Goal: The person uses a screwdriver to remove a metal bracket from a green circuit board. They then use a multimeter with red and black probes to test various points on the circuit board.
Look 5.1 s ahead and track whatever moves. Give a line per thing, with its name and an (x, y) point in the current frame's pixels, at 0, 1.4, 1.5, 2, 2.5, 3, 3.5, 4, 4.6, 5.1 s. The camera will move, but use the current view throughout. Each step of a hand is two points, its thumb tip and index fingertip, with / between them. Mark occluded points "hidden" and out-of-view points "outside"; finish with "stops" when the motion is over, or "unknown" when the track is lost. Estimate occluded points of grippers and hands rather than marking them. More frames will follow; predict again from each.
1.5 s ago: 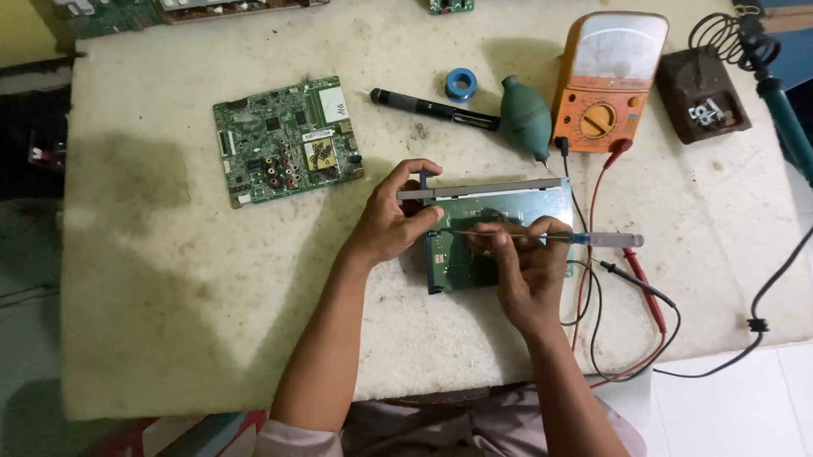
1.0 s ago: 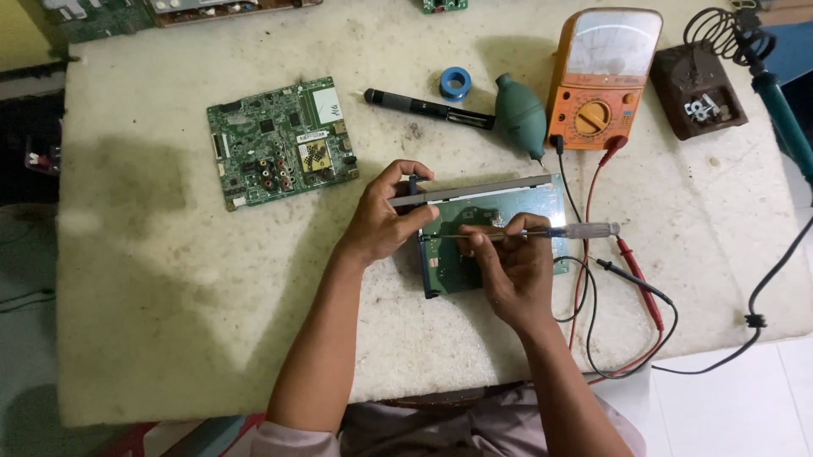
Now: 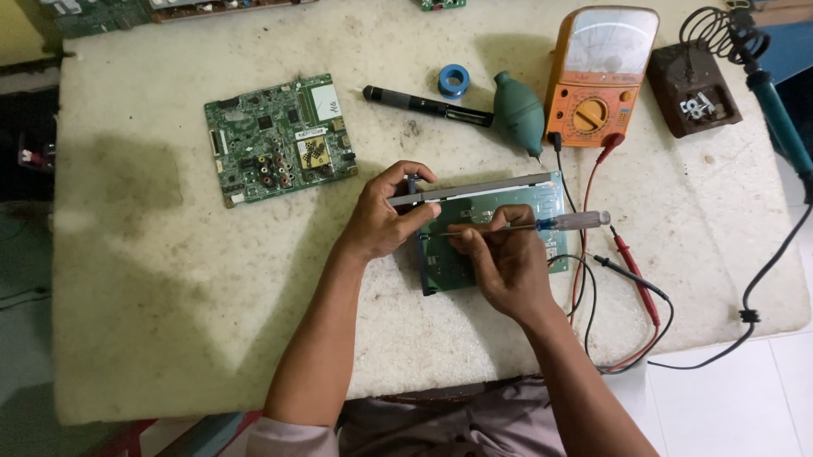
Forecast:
screwdriver with clear blue handle: (525, 226) (538, 288) (538, 288) (532, 285) (527, 289) (527, 280) (534, 275) (532, 293) (529, 294) (527, 286)
left hand: (436, 205)/(432, 175) (441, 207)/(431, 183) (441, 207)/(431, 183) (443, 206)/(431, 186) (445, 208)/(435, 187) (441, 243)/(428, 198) (423, 269)/(419, 225) (427, 266)/(422, 225) (429, 265)/(421, 224) (438, 267)/(433, 239)
right hand: (465, 232)/(487, 226) (473, 292)/(475, 304) (473, 292)/(479, 305) (472, 290)/(491, 292) (459, 293)/(471, 307) (460, 293)/(467, 298) (473, 290)/(483, 287) (464, 297)/(476, 296) stops

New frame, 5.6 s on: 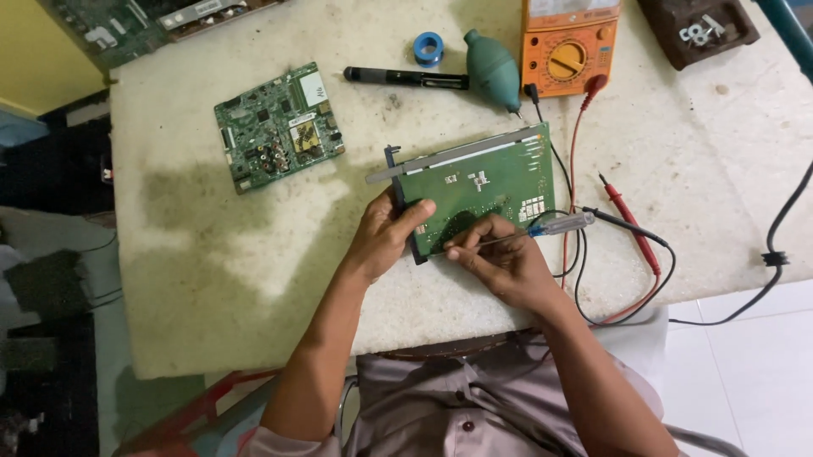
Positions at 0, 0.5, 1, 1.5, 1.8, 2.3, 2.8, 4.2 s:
screwdriver with clear blue handle: (516, 235) (533, 235) (527, 238) (514, 241) (518, 232) (519, 216) (485, 198) (491, 210)
left hand: (434, 207)/(429, 202) (450, 220)/(431, 195) (454, 219)/(428, 191) (451, 220)/(434, 197) (449, 220)/(411, 179) (421, 260)/(417, 239) (434, 259)/(398, 218) (452, 277)/(445, 248)
right hand: (449, 257)/(462, 253) (467, 250)/(477, 245) (461, 254)/(470, 252) (459, 254)/(463, 257) (457, 254)/(461, 253) (456, 241)/(461, 231) (439, 238)/(453, 229) (443, 242)/(450, 243)

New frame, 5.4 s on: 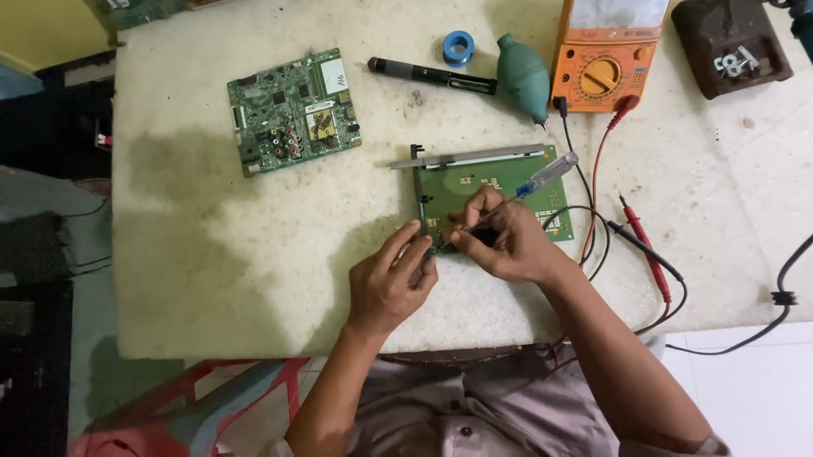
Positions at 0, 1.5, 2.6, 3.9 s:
green circuit board with metal strip: (493, 199) (493, 199) (485, 211) (419, 256)
screwdriver with clear blue handle: (507, 202) (650, 190) (682, 186) (682, 186)
black plastic bracket strip: (420, 201) (374, 138) (434, 126) (434, 126)
left hand: (429, 257)/(429, 240) (354, 182)/(350, 170) (403, 197)/(411, 189) (475, 182)/(484, 180)
right hand: (454, 237)/(466, 225) (613, 223)/(590, 216) (521, 241)/(512, 220) (516, 269)/(506, 251)

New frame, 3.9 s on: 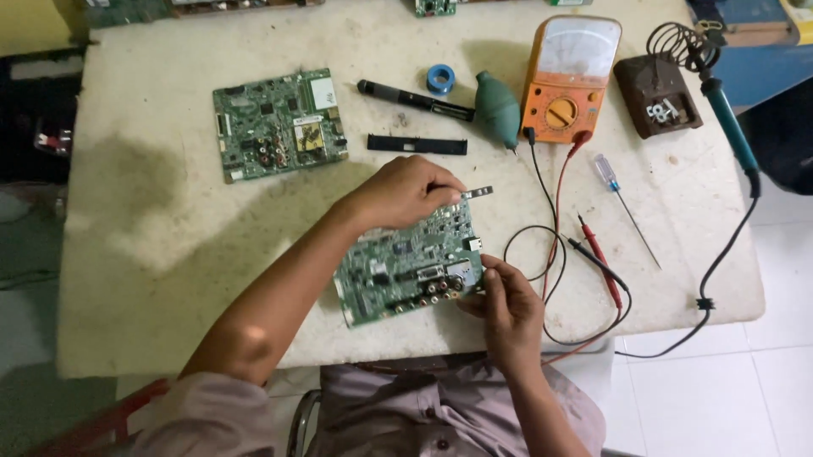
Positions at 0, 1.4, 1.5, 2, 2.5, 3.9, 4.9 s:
red multimeter probe: (602, 264) (603, 269) (593, 268) (520, 276) (436, 286) (409, 220) (419, 227)
black multimeter probe: (597, 261) (610, 280) (606, 289) (510, 330) hidden (490, 234) (485, 232)
left hand: (458, 194)/(465, 194) (487, 327)/(491, 313) (488, 326)/(493, 308) (477, 320)/(490, 296) (404, 263)/(404, 243) (443, 208)/(446, 188) (445, 216)/(452, 201)
right hand: (493, 275)/(483, 259) (598, 284)/(604, 274) (583, 288)/(589, 279) (498, 333)/(490, 307) (764, 435)/outside (473, 227)/(476, 219) (476, 226)/(474, 220)

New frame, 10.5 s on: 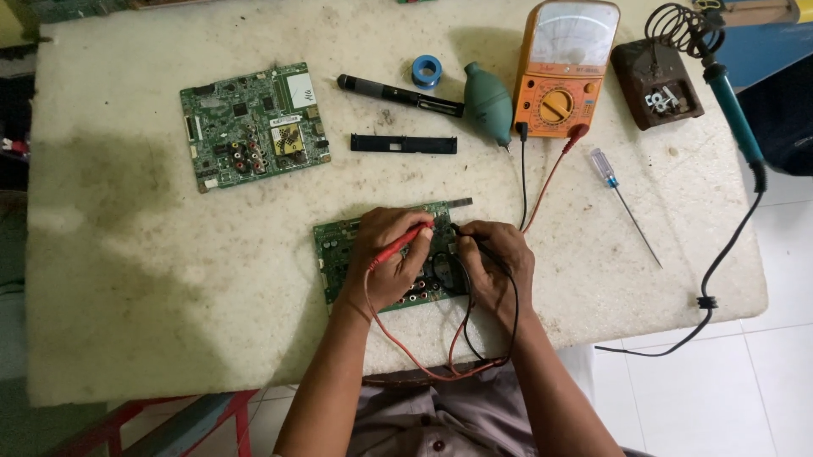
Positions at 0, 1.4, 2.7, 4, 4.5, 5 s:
black multimeter probe: (479, 246) (481, 249) (484, 241) (484, 224) (484, 223) (480, 243)
right hand: (464, 238)/(462, 228) (459, 239)/(459, 230) (462, 240)/(461, 229) (459, 220)/(453, 215) (458, 219)/(452, 214) (460, 234)/(458, 228)

